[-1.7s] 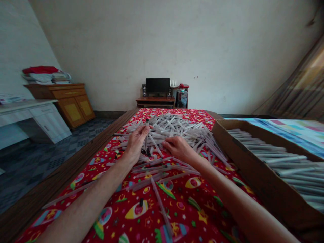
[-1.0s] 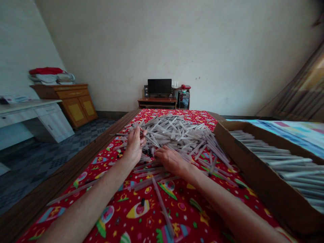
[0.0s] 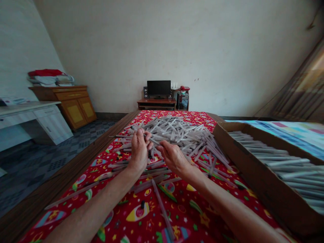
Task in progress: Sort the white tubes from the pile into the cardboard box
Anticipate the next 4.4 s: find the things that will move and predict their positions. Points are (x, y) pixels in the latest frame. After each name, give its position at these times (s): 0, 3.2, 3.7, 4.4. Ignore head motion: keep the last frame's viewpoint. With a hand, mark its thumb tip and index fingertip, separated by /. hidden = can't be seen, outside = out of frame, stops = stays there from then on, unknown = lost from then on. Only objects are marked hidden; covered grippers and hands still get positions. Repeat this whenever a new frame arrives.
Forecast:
white plastic pen tube: hidden hidden (151, 139) (127, 117)
left hand: (142, 127)/(146, 135) (147, 142)/(149, 141) (149, 137)/(152, 131) (134, 121)/(137, 120)

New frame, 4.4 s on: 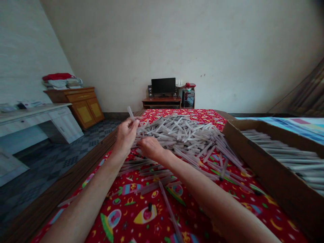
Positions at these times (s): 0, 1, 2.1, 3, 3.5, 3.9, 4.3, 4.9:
white plastic pen tube: (132, 117) (166, 141) (169, 143) (154, 129) (154, 129) (156, 130) (165, 134) (168, 137)
thin dark pen refill: hidden (195, 109) (176, 129) hidden hidden hidden hidden hidden
left hand: (139, 121)/(142, 120) (170, 142)/(173, 145) (174, 141)/(178, 148) (157, 127)/(163, 131) (157, 127)/(164, 131) (159, 128)/(165, 133) (167, 136)/(172, 141) (170, 139)/(173, 144)
right hand: (141, 147)/(140, 149) (187, 117)/(187, 116) (173, 128)/(175, 136) (168, 149)/(168, 152) (160, 155)/(159, 157) (163, 151)/(161, 151) (176, 126)/(175, 129) (174, 128)/(172, 127)

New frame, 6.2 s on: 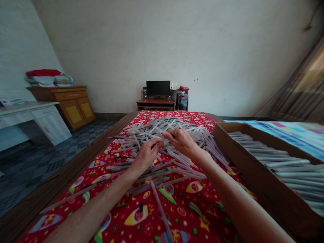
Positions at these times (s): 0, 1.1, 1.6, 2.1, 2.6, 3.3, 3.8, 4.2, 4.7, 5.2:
white plastic pen tube: (162, 140) (164, 142) (163, 141) (164, 141) (164, 142) (164, 141) (164, 142) (165, 143) (170, 141) (171, 147)
left hand: (163, 143)/(163, 149) (163, 143)/(164, 149) (162, 143)/(163, 148) (162, 144)/(164, 148) (163, 146)/(164, 151) (162, 144)/(164, 150) (163, 144)/(163, 151) (163, 145)/(165, 149) (164, 148)/(165, 151) (149, 142)/(150, 143)
right hand: (164, 133)/(171, 142) (165, 134)/(169, 143) (167, 139)/(165, 137) (166, 134)/(169, 142) (166, 135)/(170, 141) (167, 132)/(167, 140) (167, 136)/(170, 143) (166, 139)/(168, 143) (181, 135)/(179, 138) unknown

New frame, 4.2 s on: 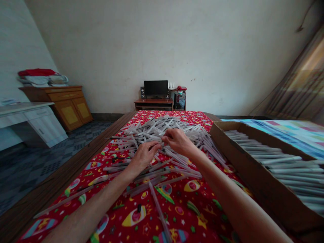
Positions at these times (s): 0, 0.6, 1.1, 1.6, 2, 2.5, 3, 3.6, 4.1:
white plastic pen tube: (162, 142) (167, 141) (168, 146) (168, 153) (169, 160) (166, 154) (166, 155) (161, 148) (161, 147)
left hand: (160, 145)/(163, 149) (162, 148)/(163, 151) (147, 142)/(148, 143) (161, 144)/(164, 146) (173, 151)/(170, 154) (160, 142)/(161, 147) (162, 143)/(162, 148) (155, 137)/(154, 140) (155, 136)/(156, 141)
right hand: (164, 138)/(165, 143) (178, 134)/(176, 138) unknown

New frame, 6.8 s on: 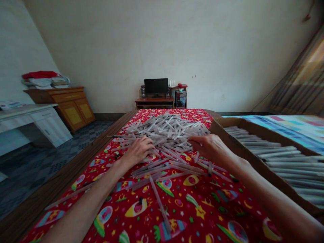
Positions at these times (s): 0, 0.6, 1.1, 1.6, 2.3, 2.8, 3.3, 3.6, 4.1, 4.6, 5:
white plastic pen tube: hidden (134, 134) (134, 132) (148, 134) (154, 140) (158, 139) (150, 131) stops
thin dark pen refill: hidden hidden hidden (172, 128) (175, 125) (167, 134) hidden hidden hidden hidden hidden
left hand: (150, 151)/(154, 149) (136, 130)/(134, 126) (138, 131)/(135, 127) (150, 138)/(150, 134) (156, 142)/(157, 139) (160, 142)/(161, 140) (151, 135)/(151, 134) stops
right hand: (189, 141)/(188, 144) (162, 152)/(159, 153) (148, 146)/(149, 145) (180, 122)/(179, 123) (184, 117)/(183, 120) (170, 129)/(173, 141) (174, 145)/(173, 149) (164, 152)/(161, 153) (159, 151)/(158, 152) (164, 149)/(165, 149) (154, 154)/(153, 156)

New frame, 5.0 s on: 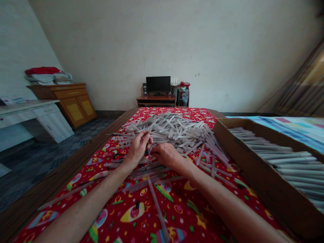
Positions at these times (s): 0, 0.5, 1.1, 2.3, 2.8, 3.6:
white plastic pen tube: (149, 132) (151, 134) (155, 139) (152, 137) stops
small black pen tip: hidden (153, 149) (163, 135) hidden hidden hidden
left hand: (152, 135)/(153, 135) (152, 136)/(153, 137) (158, 142)/(160, 140) (154, 138)/(156, 137) stops
right hand: (154, 155)/(153, 157) (156, 152)/(154, 151) (166, 137)/(162, 136) (171, 146)/(168, 147) (174, 143)/(172, 145) (201, 146)/(197, 142)

